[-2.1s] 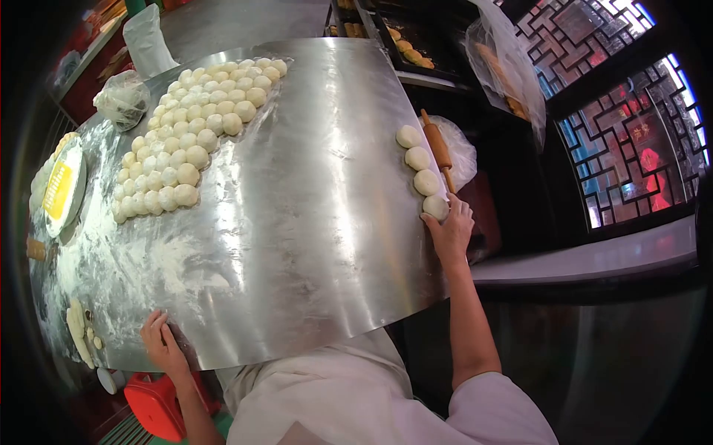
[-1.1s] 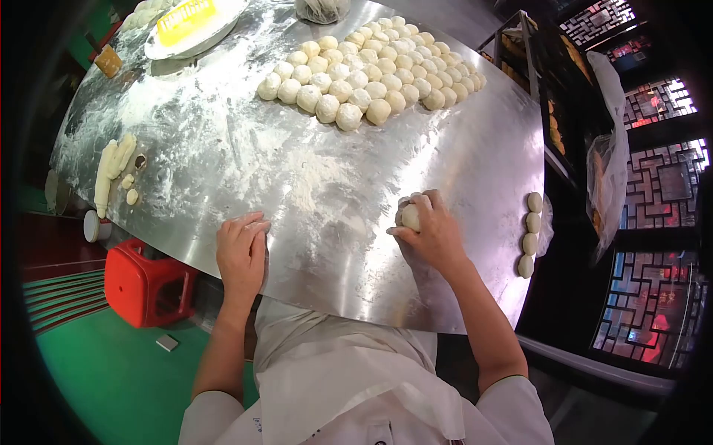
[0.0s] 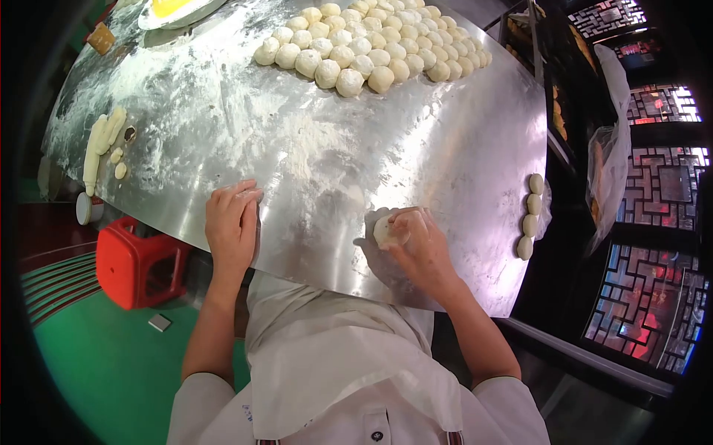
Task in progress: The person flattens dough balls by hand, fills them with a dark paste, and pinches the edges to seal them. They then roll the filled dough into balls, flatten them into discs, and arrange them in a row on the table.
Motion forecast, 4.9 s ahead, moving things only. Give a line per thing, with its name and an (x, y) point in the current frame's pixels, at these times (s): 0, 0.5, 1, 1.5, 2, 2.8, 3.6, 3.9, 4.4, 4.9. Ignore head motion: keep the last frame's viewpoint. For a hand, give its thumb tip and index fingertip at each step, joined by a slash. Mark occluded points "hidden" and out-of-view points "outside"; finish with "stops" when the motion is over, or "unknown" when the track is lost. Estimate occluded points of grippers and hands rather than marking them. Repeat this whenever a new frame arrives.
pale dough ball: (387, 231) (386, 228) (399, 236) (515, 267) (525, 273) (520, 271) stops
pale dough ball: (381, 79) (381, 79) (381, 79) (381, 79) (381, 79) (382, 78) (416, 163) (412, 166) (424, 205) (435, 246)
left hand: (251, 202)/(258, 195) (250, 204)/(258, 195) (369, 227)/(376, 207) (265, 213)/(272, 194) (268, 211)/(271, 194) (269, 213)/(277, 201) stops
right hand: (386, 245)/(400, 228) (390, 222)/(410, 192) (419, 256)/(430, 240) (514, 270)/(518, 263) (514, 280)/(531, 274) (372, 91)/(386, 66) (403, 138)/(424, 113) (409, 138)/(425, 111) (375, 187)/(399, 149) (432, 256)/(447, 244)

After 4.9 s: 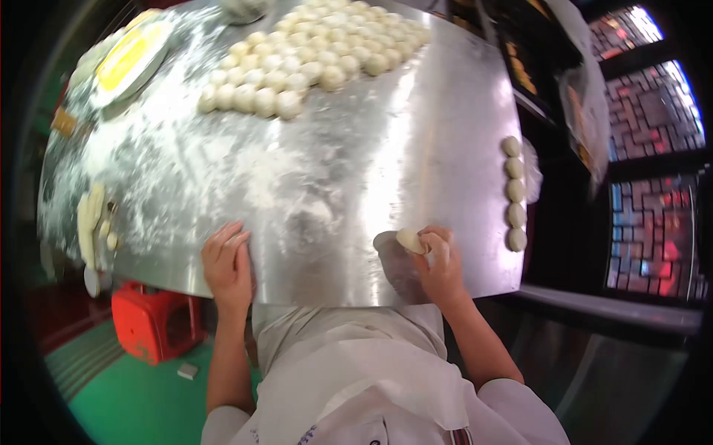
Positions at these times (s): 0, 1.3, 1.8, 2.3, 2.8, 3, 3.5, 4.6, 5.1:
pale dough ball: (411, 240) (515, 264) stops
pale dough ball: (287, 105) (287, 105) (324, 128) (359, 175) (366, 186) (355, 227) (363, 239) (487, 249) (514, 254)
left hand: (238, 247)/(245, 236) (243, 247)/(247, 237) (240, 246)/(243, 235) (240, 246)/(244, 236) (240, 245)/(243, 236) (239, 246)/(244, 237) (242, 241)/(248, 227) (473, 262)/(487, 234) (497, 255)/(508, 236)
right hand: (411, 251)/(420, 235) (412, 189)/(422, 165) (314, 138)/(326, 108) (347, 162)/(360, 137) (368, 197)/(377, 175) (357, 231)/(365, 203) (366, 251)/(373, 226) (526, 263)/(536, 253) (529, 260)/(533, 244)

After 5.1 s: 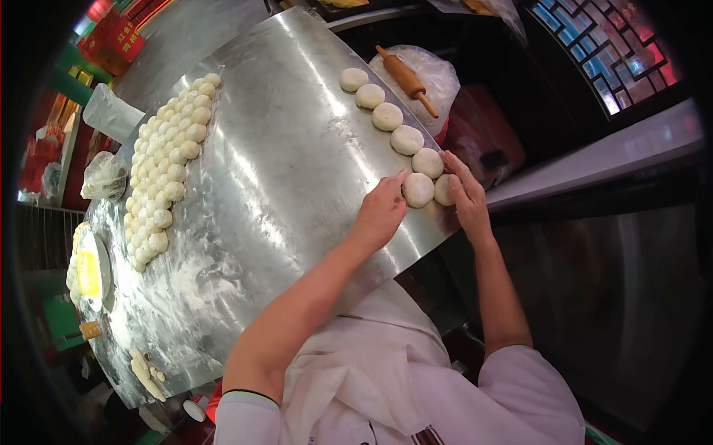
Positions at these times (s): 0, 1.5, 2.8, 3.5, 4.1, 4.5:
pale dough ball: (174, 191) (221, 281) (252, 286) (280, 280) (393, 246) (434, 215)
left hand: (401, 204)/(403, 173) (196, 349)/(192, 342) (198, 348)/(195, 342) (207, 331)/(206, 317) (240, 300)/(242, 281) (207, 312)/(209, 298)
right hand: (450, 178)/(447, 155) (221, 295)/(205, 284) (254, 296)/(239, 279) (296, 295)/(282, 281) (385, 264)/(399, 241) (420, 228)/(452, 212)

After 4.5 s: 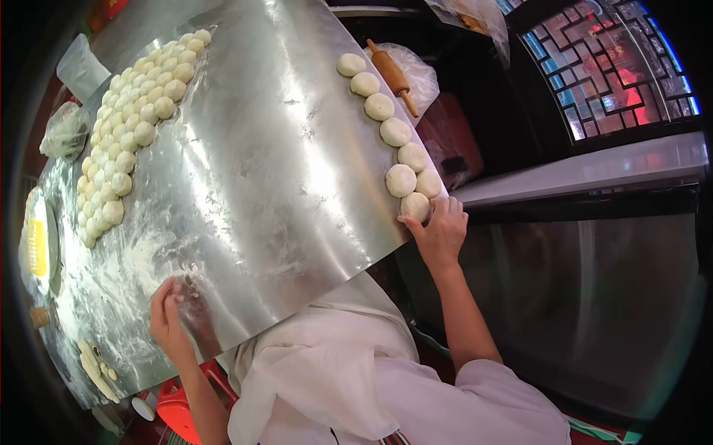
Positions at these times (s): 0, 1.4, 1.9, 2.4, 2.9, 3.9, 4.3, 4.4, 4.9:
pale dough ball: (120, 184) (194, 216) (181, 225) (195, 249) (213, 264) (381, 156) stops
left hand: (167, 299)/(169, 282) (149, 348)/(143, 338) (149, 347)/(143, 339) (150, 347)/(145, 338) stops
right hand: (401, 218)/(433, 205) (205, 231)/(185, 206) (161, 224)/(161, 188) (210, 247)/(204, 231) (194, 253)/(181, 218) (389, 139)/(368, 142) (381, 140)/(395, 95) (375, 151)/(389, 106) (309, 118)/(313, 79)

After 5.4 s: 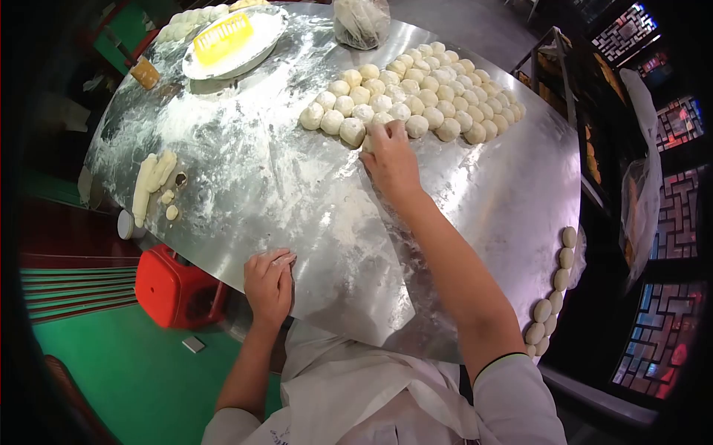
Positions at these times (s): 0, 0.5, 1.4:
pale dough ball: (371, 142) (427, 234) (398, 255)
left hand: (285, 267)/(292, 259) (351, 296)/(361, 285) (315, 271)/(320, 248)
right hand: (363, 161)/(371, 137) (415, 241)/(424, 223) (384, 265)/(394, 252)

